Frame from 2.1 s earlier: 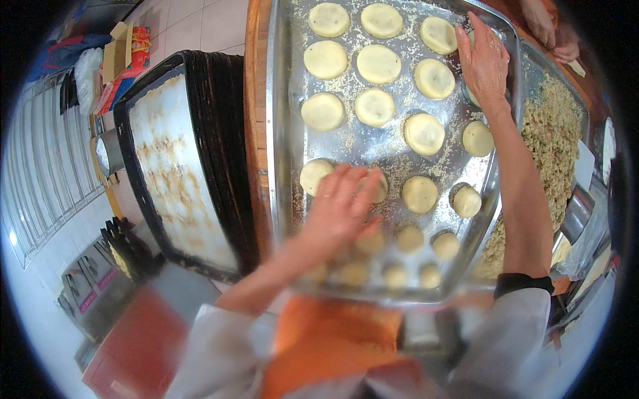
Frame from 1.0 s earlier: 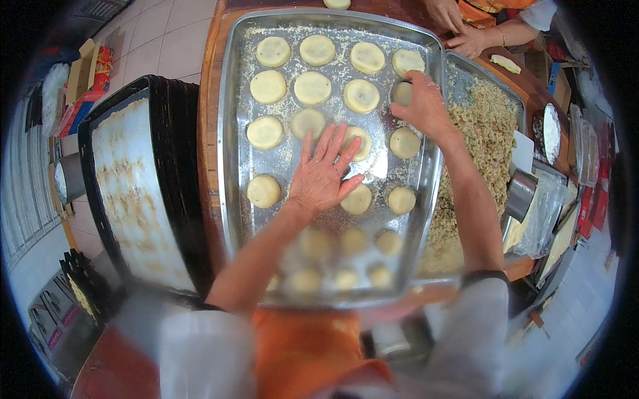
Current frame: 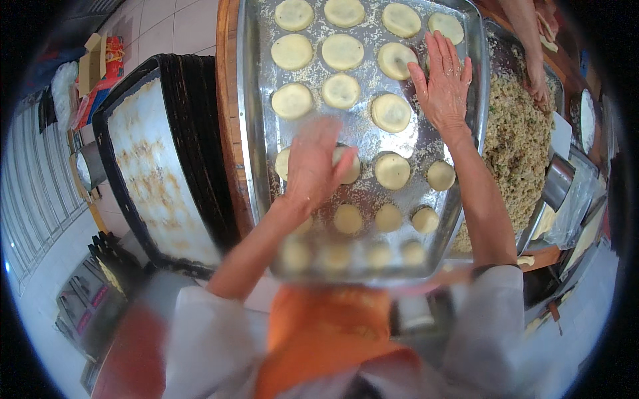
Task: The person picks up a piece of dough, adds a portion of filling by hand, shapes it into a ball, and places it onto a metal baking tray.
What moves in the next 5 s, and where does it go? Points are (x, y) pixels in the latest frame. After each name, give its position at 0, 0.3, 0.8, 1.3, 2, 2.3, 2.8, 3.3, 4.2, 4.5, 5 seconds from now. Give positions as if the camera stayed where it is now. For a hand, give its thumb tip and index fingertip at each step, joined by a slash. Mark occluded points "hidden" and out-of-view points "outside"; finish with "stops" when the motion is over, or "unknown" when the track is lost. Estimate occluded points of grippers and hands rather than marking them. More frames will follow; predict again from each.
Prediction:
metal ring mold: (343, 166) (340, 165) (346, 219) hidden hidden hidden (344, 218) (343, 219) hidden hidden hidden
metal ring mold: hidden hidden hidden (440, 109) (440, 109) (437, 170) hidden hidden (438, 164) (434, 173) hidden
left hand: (352, 154)/(340, 121) (351, 182)/(343, 141) (360, 224)/(356, 197) (384, 194)/(381, 161) (389, 185)/(382, 151) (390, 184)/(383, 150) (331, 187)/(318, 160) (347, 229)/(337, 196) (333, 181)/(322, 150) unknown
right hand: (411, 64)/(429, 34) (412, 57)/(429, 33) (414, 54)/(430, 32) (433, 69)/(450, 48) (446, 149)/(469, 108) (433, 172)/(446, 142) (410, 130)/(428, 99) (418, 124)/(437, 97) (426, 177)/(434, 139) (428, 198)/(446, 157) (414, 177)/(433, 155)

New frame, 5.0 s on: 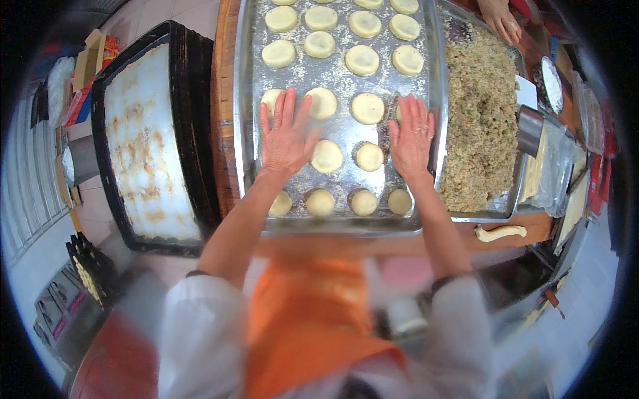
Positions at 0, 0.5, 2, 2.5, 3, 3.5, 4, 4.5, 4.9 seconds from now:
metal ring mold: hidden (279, 162) hidden hidden (281, 202) (319, 204) hidden hidden hidden
metal ring mold: hidden hidden (399, 159) (370, 160) (370, 157) (369, 154) (399, 201) hidden hidden
left hand: (317, 127)/(307, 96) (294, 174)/(283, 142) (313, 175)/(308, 145) unknown
right hand: (390, 123)/(404, 100) (381, 121)/(395, 95) (401, 161)/(420, 124) (353, 141)/(366, 112) (332, 131)/(341, 98) (361, 165)/(362, 132) (398, 190)/(414, 160) (389, 192)/(403, 171) (378, 162)/(394, 138)

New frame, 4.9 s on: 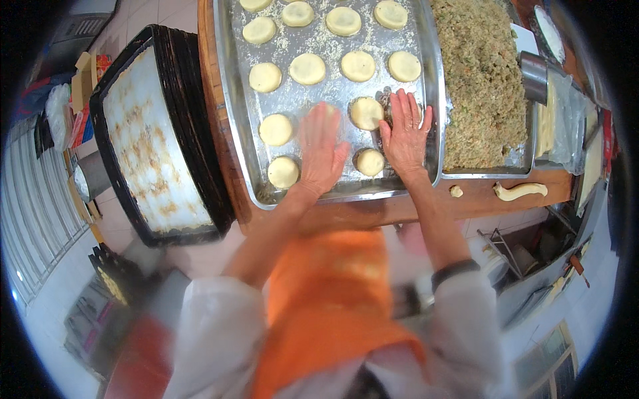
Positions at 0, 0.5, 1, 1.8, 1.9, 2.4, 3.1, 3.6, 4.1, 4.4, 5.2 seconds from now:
metal ring mold: hidden (325, 165) (320, 182) (311, 210) stops
metal ring mold: hidden hidden (407, 157) (386, 159) (383, 160) (370, 161) (377, 206) (352, 67) (310, 20) (313, 20) (308, 24)
left hand: (350, 146)/(339, 113) (337, 179)/(327, 146) (328, 216)/(332, 200) (325, 239)/(330, 226) (324, 240)/(330, 228) (313, 229)/(316, 221) (292, 171)/(287, 146) (295, 192)/(289, 173) (287, 223)/(283, 213) (280, 224)/(276, 214) (270, 243)/(268, 235)
right hand: (382, 122)/(394, 95) (392, 119)/(413, 93) (404, 168)/(419, 139) (342, 137)/(344, 108) (339, 138)/(343, 108) (369, 144)/(391, 116) (375, 223)/(382, 199) (341, 84)/(350, 45) (303, 31)/(306, 3) outside (300, 32)/(296, 5)

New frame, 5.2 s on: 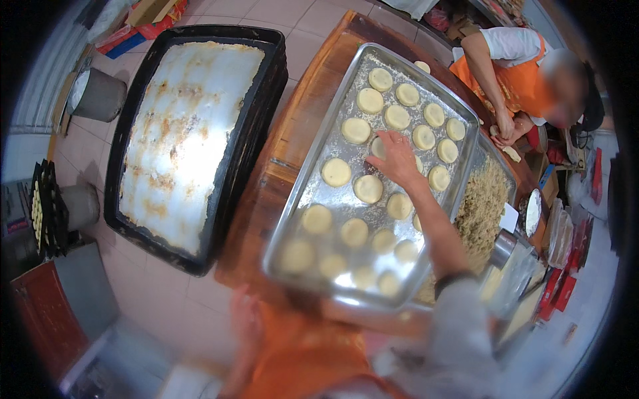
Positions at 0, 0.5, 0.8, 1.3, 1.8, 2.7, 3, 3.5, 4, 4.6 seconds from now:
round dough cake: (297, 256) (297, 256) (304, 252) (297, 251) (136, 203) (123, 205) stops
round dough cake: (362, 277) (362, 277) (362, 277) (361, 271) (335, 260) (135, 217) (137, 216) stops
round dough cake: (332, 266) (332, 266) (332, 266) (332, 266) (332, 266) (332, 266) (332, 266) (320, 274) (307, 283) (166, 224)
round dough cake: (388, 284) (388, 284) (388, 284) (388, 284) (388, 284) (388, 284) (388, 284) (389, 277) (375, 282) (191, 236)
metal ring mold: (383, 148) (362, 262) (349, 311) hidden hidden (349, 298) stops
left hand: (253, 304)/(255, 296) (290, 273)/(298, 263) (301, 252)/(306, 242) (305, 267)/(313, 254) (143, 210)/(140, 196) (131, 216)/(121, 193) (155, 221)/(152, 203) (328, 266)/(349, 262) (299, 290)/(307, 270) (170, 241)/(168, 226)
right hand: (373, 149)/(385, 125) (400, 285)/(415, 263) (342, 315)/(357, 310) (366, 275)/(374, 255) (342, 260)/(351, 251) (142, 231)/(141, 204) (229, 251)/(241, 234) (388, 285)/(398, 267) (368, 286)/(382, 272) (195, 255)/(192, 236)

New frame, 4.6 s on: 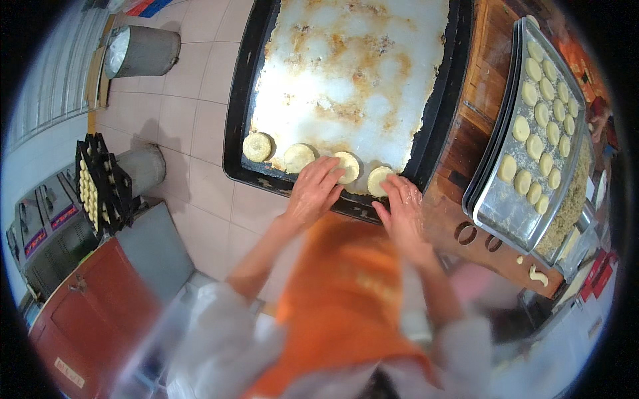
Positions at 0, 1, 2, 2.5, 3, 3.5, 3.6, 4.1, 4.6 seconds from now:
round dough cake: (508, 168) hidden (282, 84) (276, 103) (272, 98) stops
round dough cake: (522, 181) (516, 181) (411, 118) (311, 113) (310, 105) stops
round dough cake: (534, 193) (534, 193) (534, 193) (534, 193) (534, 193) (528, 192) (528, 192) (513, 236) (522, 222)
round dough cake: (542, 203) (542, 203) (542, 203) (542, 203) (542, 203) (542, 203) (542, 203) (529, 198) (510, 191)
left hand: (339, 188)/(345, 169) (499, 178)/(510, 169) (290, 105)/(290, 87) (292, 120)/(284, 89) (272, 118)/(267, 88) (500, 164)/(514, 153) (525, 180)/(538, 173) (532, 205)/(536, 201) (506, 206)/(510, 182)
right hand: (378, 203)/(383, 179) (515, 193)/(519, 168) (409, 129)/(408, 111) (320, 138)/(315, 103) (330, 136)/(338, 106) (526, 198)/(532, 182) (527, 196)/(529, 182) (506, 238)/(513, 233) (518, 229)/(521, 218)

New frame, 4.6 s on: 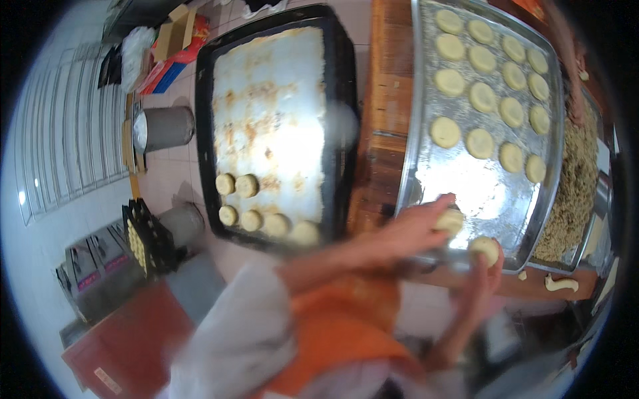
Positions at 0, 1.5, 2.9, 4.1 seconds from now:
round dough cake: (484, 250) hidden hidden (312, 198)
round dough cake: (448, 221) (279, 190) stops
round dough cake: (445, 132) (445, 132) (234, 150) (230, 151)
round dough cake: (479, 143) (484, 152) (270, 140) hidden
round dough cake: (511, 157) (511, 157) (511, 157) (519, 167)
left hand: (444, 239)/(451, 209) (332, 168)/(335, 147) (242, 168)/(233, 151) (285, 134)/(290, 114)
right hand: (478, 260)/(491, 244) (474, 164)/(483, 138) (272, 155)/(265, 137) (513, 170)/(521, 147)

